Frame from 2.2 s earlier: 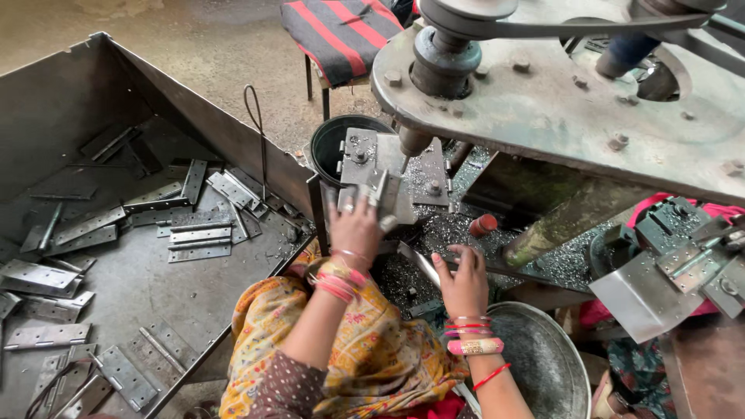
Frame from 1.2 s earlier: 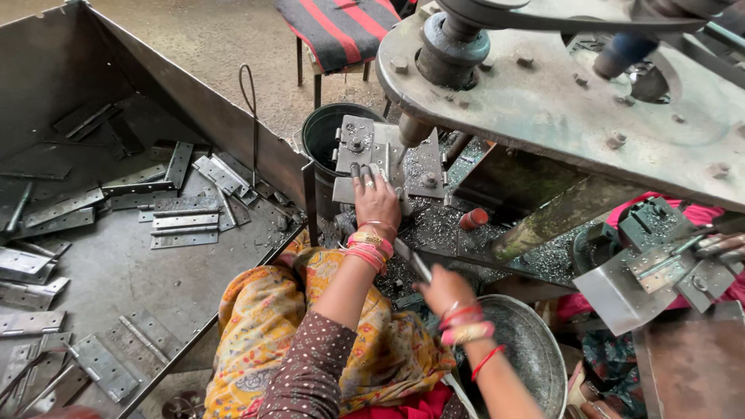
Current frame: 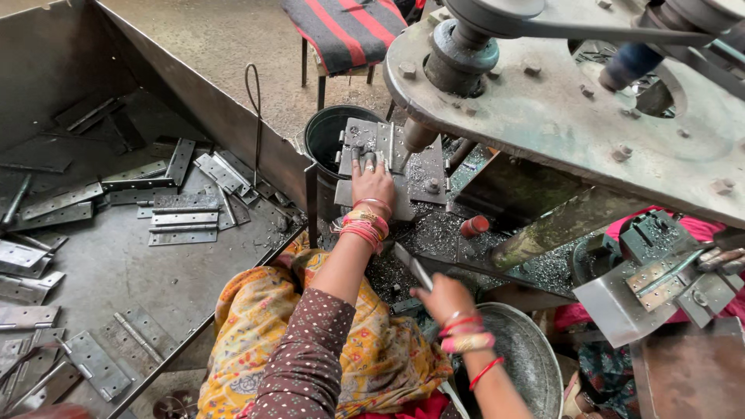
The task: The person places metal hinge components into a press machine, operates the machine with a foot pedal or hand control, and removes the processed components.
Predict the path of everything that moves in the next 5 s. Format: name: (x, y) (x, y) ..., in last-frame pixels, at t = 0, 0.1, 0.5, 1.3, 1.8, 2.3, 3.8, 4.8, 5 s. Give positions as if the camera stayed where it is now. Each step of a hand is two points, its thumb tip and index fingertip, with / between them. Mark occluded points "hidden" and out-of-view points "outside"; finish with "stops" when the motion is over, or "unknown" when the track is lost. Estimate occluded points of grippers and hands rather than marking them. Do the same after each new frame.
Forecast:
metal drill feed lever: (417, 270) (414, 282) (434, 271) (440, 270) (439, 271) (437, 274) (431, 278) (434, 275) (423, 274)
steel butt hinge: (184, 221) (184, 221) (184, 221) (198, 236) (216, 255) (176, 249) (189, 311) (192, 295) (222, 258)
steel butt hinge: (183, 234) (183, 234) (183, 234) (211, 251) (227, 278) stops
left hand: (387, 181)/(383, 171) (385, 178)/(382, 169) (342, 215)/(340, 198) (227, 264)/(206, 239) (214, 260)/(204, 240) (190, 253)/(185, 245) (180, 301)/(175, 283) (177, 301)/(182, 290) (209, 275)/(208, 249)
right hand: (412, 293)/(434, 292) (409, 303)/(430, 302) (445, 287)/(459, 284) (455, 277)/(470, 274) (453, 275)/(464, 275) (452, 281)/(462, 281) (445, 290)/(452, 289) (447, 286)/(454, 286) (433, 286)/(442, 287)

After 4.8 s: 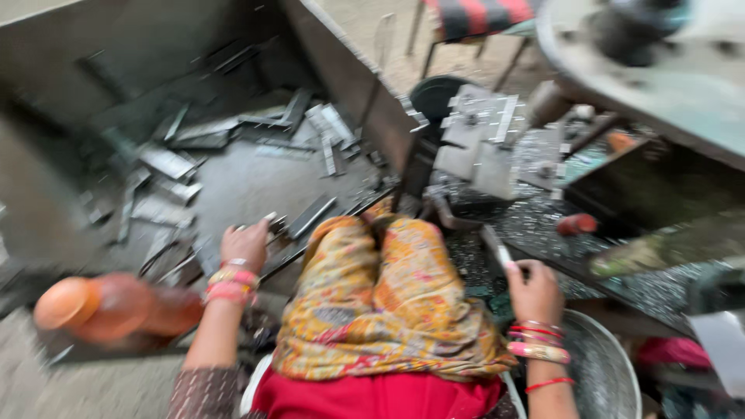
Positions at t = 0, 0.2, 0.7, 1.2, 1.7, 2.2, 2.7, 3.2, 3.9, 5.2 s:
metal drill feed lever: (499, 251) (488, 249) (481, 254) (483, 245) (486, 238) (479, 247) (480, 257) (476, 262) (481, 257) (494, 238)
steel butt hinge: (275, 230) (305, 198) (458, 170) (474, 155) (473, 153) (473, 147) (477, 145) (479, 136) (479, 118) (455, 157)
left hand: (260, 235)/(264, 227) (291, 214)/(292, 191) (472, 193)/(453, 172) (470, 180)/(463, 169) (471, 187)/(459, 172) (466, 178)/(459, 164) (468, 181)/(463, 167) (470, 171)/(468, 163) (466, 154)/(464, 156) (458, 183)/(432, 169)
right hand: (511, 264)/(519, 266) (497, 262)/(506, 265) (481, 267)/(494, 269) (476, 270)/(495, 278) (483, 263)/(501, 264) (475, 272)/(496, 273) (473, 281)/(494, 284) (473, 283)/(493, 287) (474, 275)/(493, 280) (514, 226)/(532, 220)

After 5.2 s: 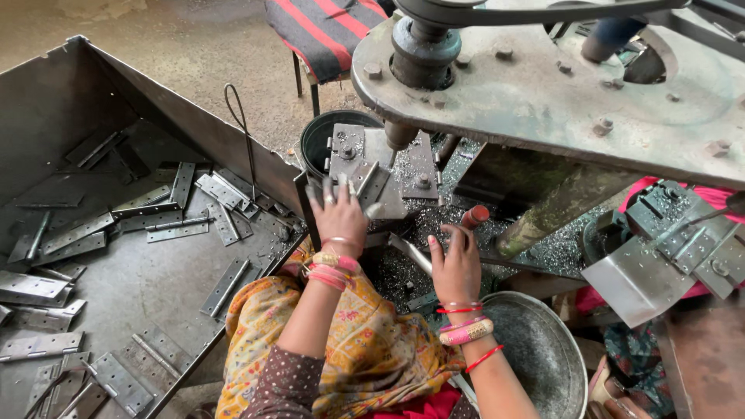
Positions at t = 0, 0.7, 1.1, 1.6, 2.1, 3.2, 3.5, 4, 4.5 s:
metal drill feed lever: (417, 256) (413, 274) (416, 259) (418, 255) (419, 262) (435, 264) (440, 263) (438, 268) (435, 272)
steel butt hinge: (367, 186) (386, 182) (382, 168) (384, 161) (385, 157) (382, 147) stops
steel butt hinge: (227, 289) (227, 289) (227, 289) (227, 289) (227, 289) (208, 269) (187, 293) (206, 296) (205, 298)
left hand: (375, 210)/(349, 201) (387, 214)/(382, 202) (384, 194)/(378, 183) (386, 198)/(381, 188) (385, 194)/(383, 184) (222, 276)/(217, 271) (230, 289)/(226, 285) (214, 281)/(191, 271) (191, 279)/(180, 276)
right hand: (431, 240)/(445, 230) (413, 303)/(432, 289) (417, 284)/(437, 277) (415, 280)/(438, 278) (417, 285)/(440, 279) (434, 288)/(458, 293) (435, 286)/(459, 292) (435, 288)/(457, 293) (432, 294)/(454, 300)

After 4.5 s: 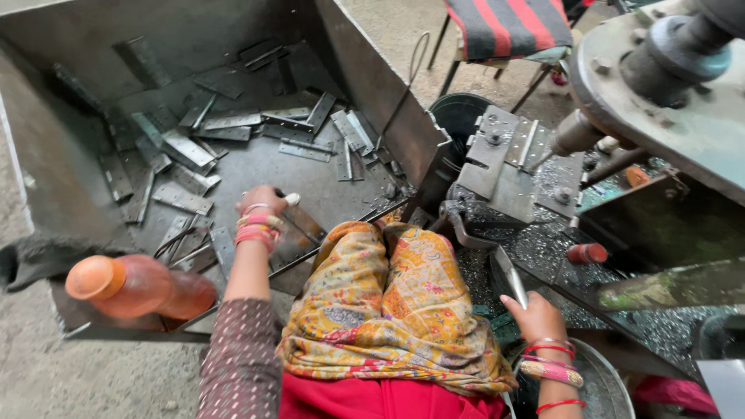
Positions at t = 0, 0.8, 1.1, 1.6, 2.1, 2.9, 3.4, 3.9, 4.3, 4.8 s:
metal drill feed lever: (512, 277) (490, 270) (493, 269) (492, 269) (507, 254) (493, 273) (502, 262) (507, 256) (515, 260) (510, 252)
steel butt hinge: (299, 221) (460, 161) (492, 180) (503, 173) (504, 166) (510, 151) (512, 137) (509, 151) (505, 186) (521, 182)
left hand: (286, 201)/(278, 195) (433, 160)/(430, 147) (483, 209)/(468, 186) (487, 201)/(486, 183) (501, 197)/(489, 183) (499, 182)/(497, 169) (496, 169)/(494, 160) (490, 199)/(486, 194) (490, 217)/(494, 193) (512, 188)/(504, 180)
right hand: (504, 297)/(522, 311) (482, 291)/(502, 299) (483, 289)/(504, 296) (486, 292)/(507, 301) (499, 271)/(522, 284) (486, 294)/(508, 302) (491, 283)/(512, 292) (514, 261)/(532, 262) (523, 256)/(541, 255) (523, 256)/(543, 256)

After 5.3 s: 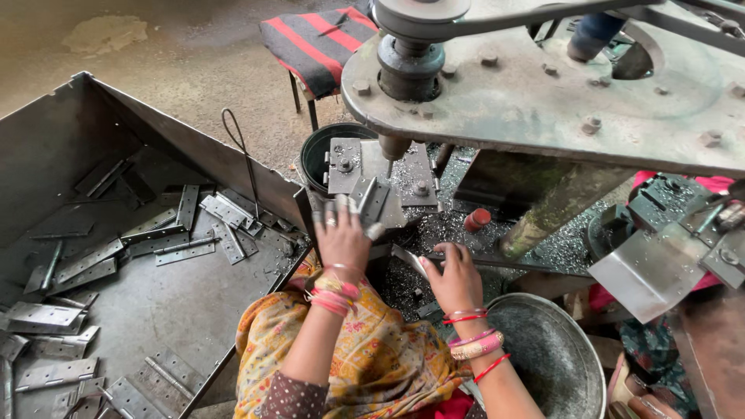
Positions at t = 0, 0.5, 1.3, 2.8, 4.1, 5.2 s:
metal drill feed lever: (414, 261) (416, 280) (416, 276) (442, 258) (439, 267) (426, 274)
steel butt hinge: (368, 201) (380, 196) (374, 176) (375, 150) stops
steel butt hinge: (130, 402) (130, 402) (130, 402) (130, 402) (150, 356) (352, 195)
steel butt hinge: (169, 377) (169, 377) (169, 377) (169, 377) (168, 326) (187, 344)
left hand: (372, 222)/(351, 198) (383, 220)/(376, 210) (380, 211)/(374, 199) (250, 289)/(249, 287) (162, 355)/(160, 346) (363, 208)/(342, 185)
right hand: (423, 260)/(439, 249) (419, 303)/(439, 289) (420, 305)/(439, 302) (445, 276)/(467, 285) (442, 284)/(464, 296) (423, 291)/(446, 295)

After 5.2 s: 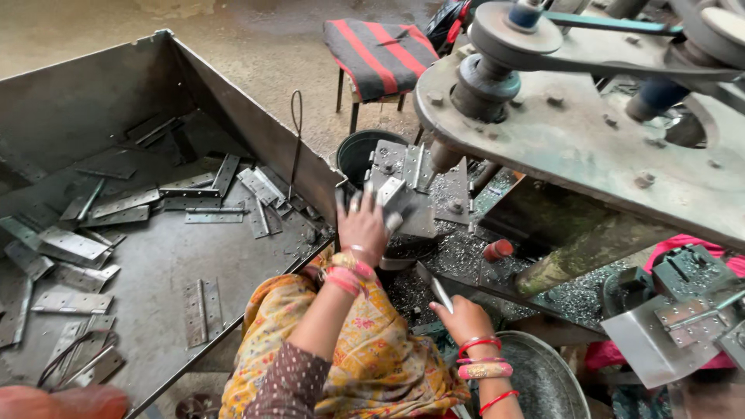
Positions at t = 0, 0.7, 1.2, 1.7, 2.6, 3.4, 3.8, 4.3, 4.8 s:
steel butt hinge: (393, 198) (413, 198) (415, 200) (413, 183) (412, 182) (419, 166) (416, 163) (417, 162) (416, 217)
left hand: (397, 212)/(381, 187) (411, 227)/(407, 220) (410, 228)/(407, 221) (414, 208)/(407, 195) (410, 223)/(406, 220) (413, 198)/(410, 193) (408, 193)/(407, 192) (408, 196)/(406, 195) (419, 272)/(417, 245)
right hand: (432, 304)/(452, 313) (427, 317)/(448, 321) (430, 314)/(449, 316) (431, 295)/(454, 300) (425, 311)/(446, 315) (434, 295)/(458, 301) (423, 316)/(444, 319) (422, 314)/(443, 320) (448, 262)/(472, 255)

